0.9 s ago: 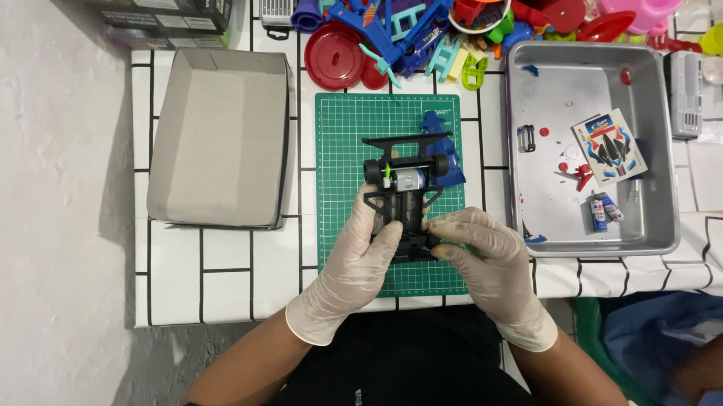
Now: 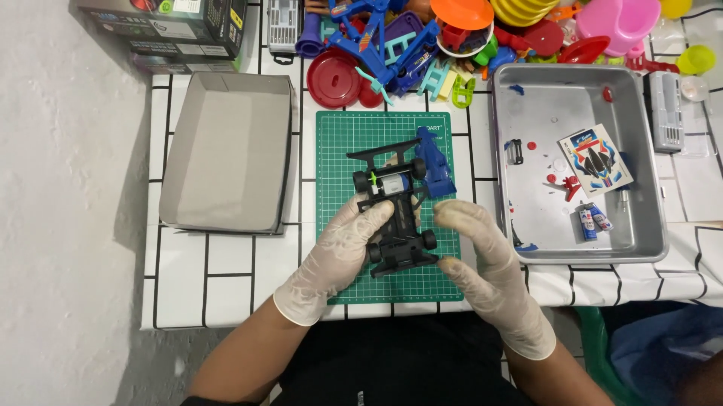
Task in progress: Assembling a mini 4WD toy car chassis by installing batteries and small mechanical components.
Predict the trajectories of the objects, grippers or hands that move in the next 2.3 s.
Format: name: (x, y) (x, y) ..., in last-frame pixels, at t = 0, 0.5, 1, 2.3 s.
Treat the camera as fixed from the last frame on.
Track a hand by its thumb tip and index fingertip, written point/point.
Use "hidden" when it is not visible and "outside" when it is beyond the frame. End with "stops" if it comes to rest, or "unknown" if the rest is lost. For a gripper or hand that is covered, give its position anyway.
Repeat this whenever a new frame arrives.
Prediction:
left hand: (401, 202)/(402, 192) (412, 208)/(420, 185) (409, 207)/(424, 178) (388, 207)/(401, 184)
right hand: (442, 260)/(435, 225) (425, 262)/(428, 235) (426, 261)/(426, 238) (458, 265)/(455, 253)

